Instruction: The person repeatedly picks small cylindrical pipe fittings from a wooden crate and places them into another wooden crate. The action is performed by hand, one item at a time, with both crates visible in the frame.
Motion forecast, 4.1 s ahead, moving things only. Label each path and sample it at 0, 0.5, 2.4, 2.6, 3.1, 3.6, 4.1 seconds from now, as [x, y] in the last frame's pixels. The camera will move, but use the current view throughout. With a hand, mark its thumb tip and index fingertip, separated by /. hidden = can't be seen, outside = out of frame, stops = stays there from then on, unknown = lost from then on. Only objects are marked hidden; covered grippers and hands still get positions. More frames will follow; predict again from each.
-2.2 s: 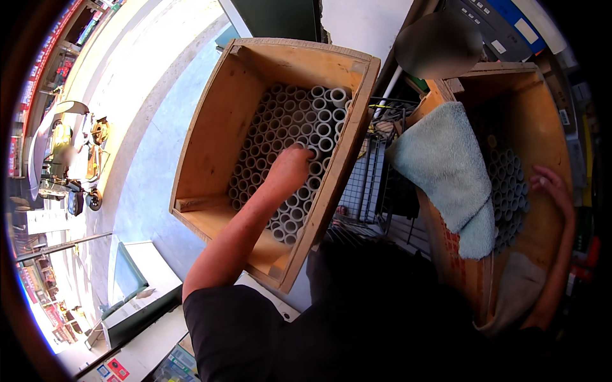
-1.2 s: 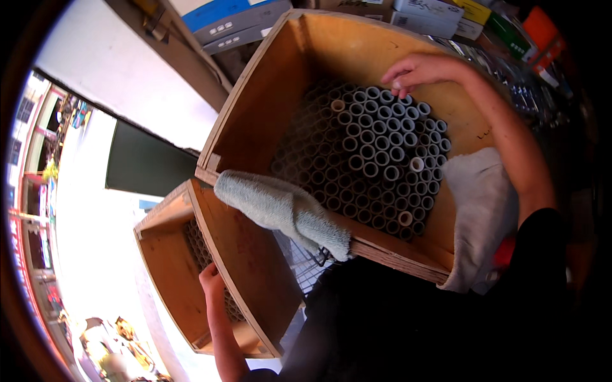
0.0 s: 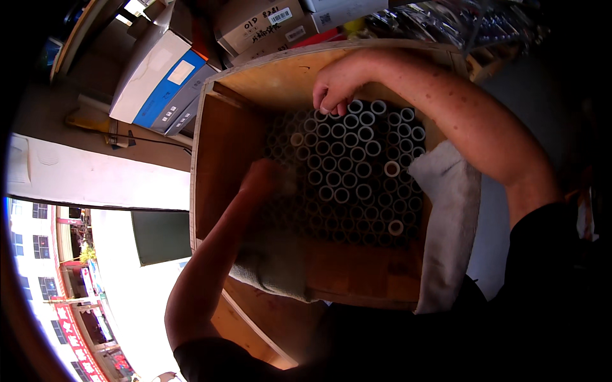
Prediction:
left hand: [286, 182]/[284, 174] [292, 170]/[295, 168] [296, 165]/[299, 160] [309, 169]/[314, 162] [309, 170]/[313, 160] [312, 170]/[321, 155] [307, 162]/[312, 148]
right hand: [324, 112]/[323, 109] [328, 111]/[326, 108] [334, 110]/[330, 108] stops

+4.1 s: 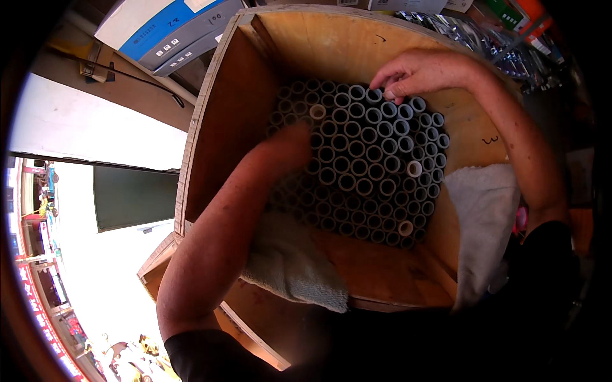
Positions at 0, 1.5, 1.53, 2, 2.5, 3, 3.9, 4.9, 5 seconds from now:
left hand: [334, 143]/[338, 128] [181, 278]/[179, 269] [186, 276]/[183, 268] [209, 259]/[198, 249] [201, 263]/[198, 262] [210, 260]/[203, 255] [205, 252]/[203, 243] [202, 247]/[202, 244] [201, 248]/[201, 246]
right hand: [390, 95]/[378, 89] [383, 72]/[368, 67] [384, 70]/[369, 65] [388, 69]/[372, 63] [394, 75]/[377, 70] [395, 77]/[379, 71] [393, 81]/[378, 77] [386, 84]/[372, 79] [383, 84]/[368, 79]

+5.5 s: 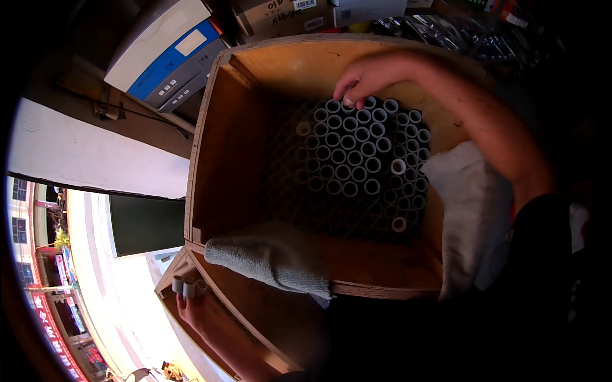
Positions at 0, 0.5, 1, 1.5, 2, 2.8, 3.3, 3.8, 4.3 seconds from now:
bunch of gray pipe fittings: [188, 286] [205, 181] [296, 128] [300, 122] hidden hidden hidden hidden hidden
left hand: [186, 288]/[179, 281] [179, 192]/[184, 169] [278, 132]/[285, 122] [280, 120]/[286, 110] [285, 133]/[292, 120] [294, 133]/[298, 116] [289, 132]/[293, 115] [289, 131]/[293, 112] [295, 128]/[295, 112]

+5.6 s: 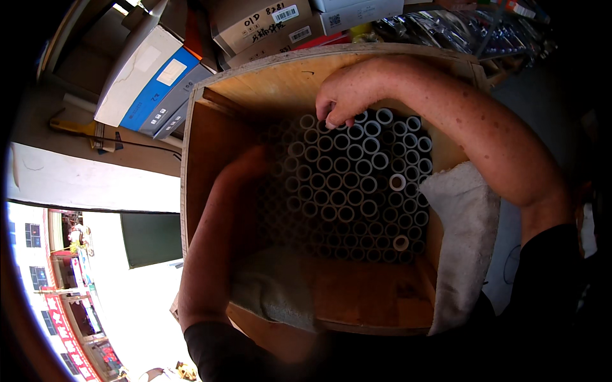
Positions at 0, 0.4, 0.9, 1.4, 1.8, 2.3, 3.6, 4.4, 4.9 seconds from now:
gray pipe fitting: hidden [291, 164] [291, 164] [289, 164] [280, 153] [282, 142] [290, 120] stops
left hand: [276, 164]/[280, 154] [276, 163]/[276, 156] [281, 148]/[285, 135] [288, 164]/[288, 157] [271, 156]/[273, 156] [276, 149]/[279, 141] [287, 149]/[285, 127] [284, 175]/[286, 168] [276, 157]/[276, 153]
right hand: [332, 125]/[327, 120] [332, 126]/[329, 120] [331, 125]/[326, 120] [332, 129]/[327, 121] [326, 128]/[315, 115] [326, 128]/[319, 116] [327, 129]/[320, 119] stops

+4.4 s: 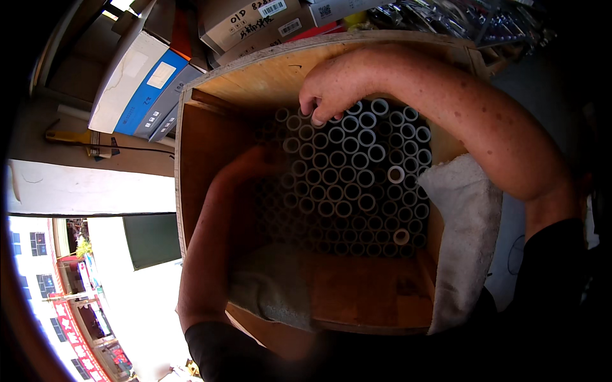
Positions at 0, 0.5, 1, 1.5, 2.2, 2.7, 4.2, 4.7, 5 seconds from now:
gray pipe fitting: hidden hidden [290, 201] [282, 174] [274, 145] [275, 147] [273, 125] [273, 125] hidden
gray pipe fitting: hidden hidden hidden hidden [298, 169] [298, 169] [300, 167] [270, 156] [264, 141]
left hand: [280, 171]/[282, 164] [271, 153]/[272, 149] [274, 143]/[278, 134] [282, 201]/[285, 190] [266, 138]/[267, 134] [269, 146]/[272, 139] [306, 177]/[296, 175] [269, 158]/[263, 156] [262, 142]/[256, 133]

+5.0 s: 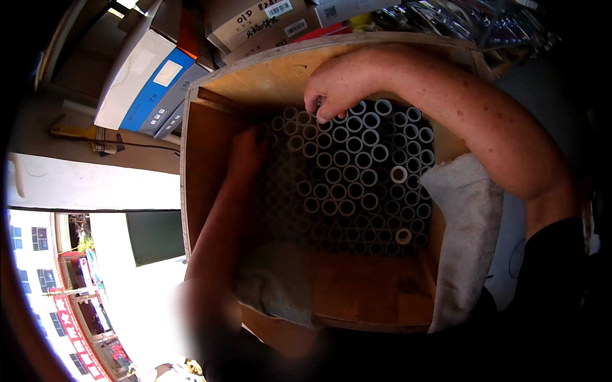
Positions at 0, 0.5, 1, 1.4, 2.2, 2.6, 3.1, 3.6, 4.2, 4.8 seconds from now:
gray pipe fitting: [304, 188] [304, 188] [304, 188] [294, 175] [278, 155] [277, 155] [282, 156] stops
left hand: [268, 141]/[262, 131] [270, 140]/[260, 126] [291, 176]/[291, 171] [315, 191]/[301, 196] [281, 162]/[278, 162] [278, 164]/[277, 163] [281, 167]/[282, 161] [316, 212]/[323, 209] [266, 178]/[273, 170] [260, 146]/[259, 133]

